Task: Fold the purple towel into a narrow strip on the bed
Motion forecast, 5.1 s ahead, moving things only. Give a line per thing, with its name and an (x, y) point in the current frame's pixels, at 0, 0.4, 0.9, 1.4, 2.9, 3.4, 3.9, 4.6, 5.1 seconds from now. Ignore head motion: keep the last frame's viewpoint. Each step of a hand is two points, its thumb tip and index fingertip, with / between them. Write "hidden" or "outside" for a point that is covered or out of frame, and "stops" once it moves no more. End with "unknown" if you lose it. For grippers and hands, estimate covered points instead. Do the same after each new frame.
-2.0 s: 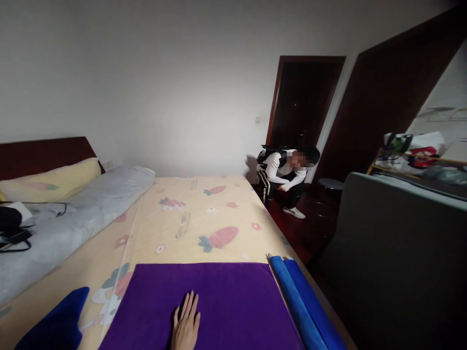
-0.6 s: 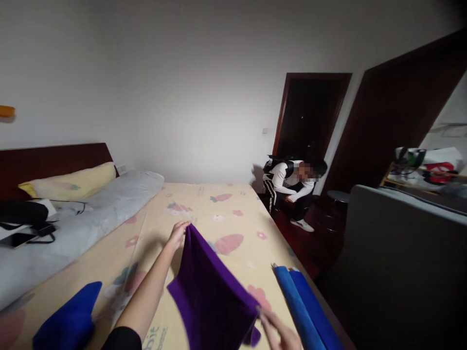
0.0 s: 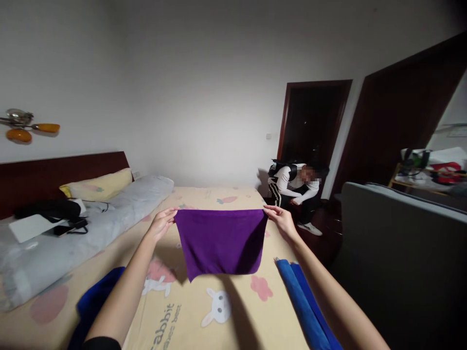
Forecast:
purple towel: (221, 242) (221, 245) (219, 253) (223, 237) (227, 307) (227, 307) (227, 297) (226, 287) (224, 282)
left hand: (179, 212)/(179, 209) (177, 210)/(178, 208) (180, 224)/(177, 224) (189, 210)/(188, 213) (216, 340)/(222, 315) (205, 334)/(210, 310) (199, 315)/(203, 297) (202, 269)/(203, 259) (195, 260)/(197, 262)
right hand: (264, 209)/(263, 207) (266, 214)/(267, 210) (259, 225)/(264, 227) (258, 211)/(258, 216) (231, 342)/(227, 318) (245, 343)/(246, 316) (256, 317)/(257, 295) (249, 271)/(251, 263) (252, 271)/(253, 263)

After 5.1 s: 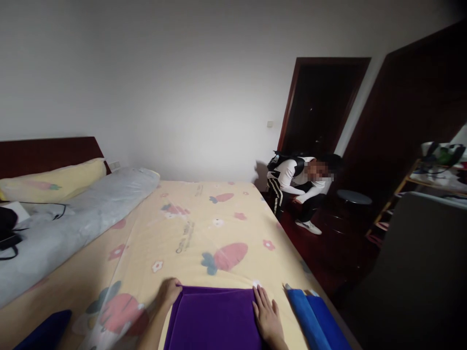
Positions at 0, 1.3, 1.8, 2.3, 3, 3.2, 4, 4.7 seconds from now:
purple towel: (215, 321) hidden hidden outside outside outside outside (219, 342)

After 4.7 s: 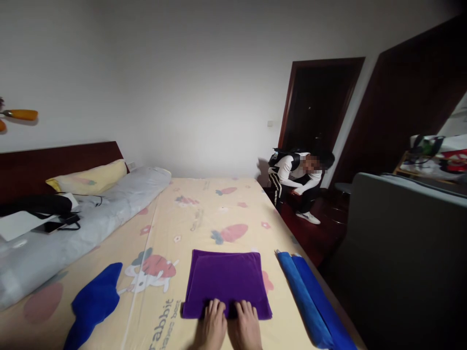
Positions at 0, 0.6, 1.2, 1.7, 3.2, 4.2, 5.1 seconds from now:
purple towel: (226, 283) (226, 284) (226, 306) (227, 301) (227, 299) (226, 309) (227, 305)
left hand: (217, 314)/(223, 305) (177, 321)/(190, 307) (175, 333)/(183, 326) (222, 340)/(230, 324) (216, 322)/(223, 309) (179, 315)/(188, 308) (191, 330)/(205, 303)
right hand: (237, 316)/(234, 305) (264, 318)/(258, 308) (274, 333)/(270, 329) (239, 338)/(233, 325) (235, 325)/(228, 311) (267, 311)/(264, 301) (258, 315)/(251, 297)

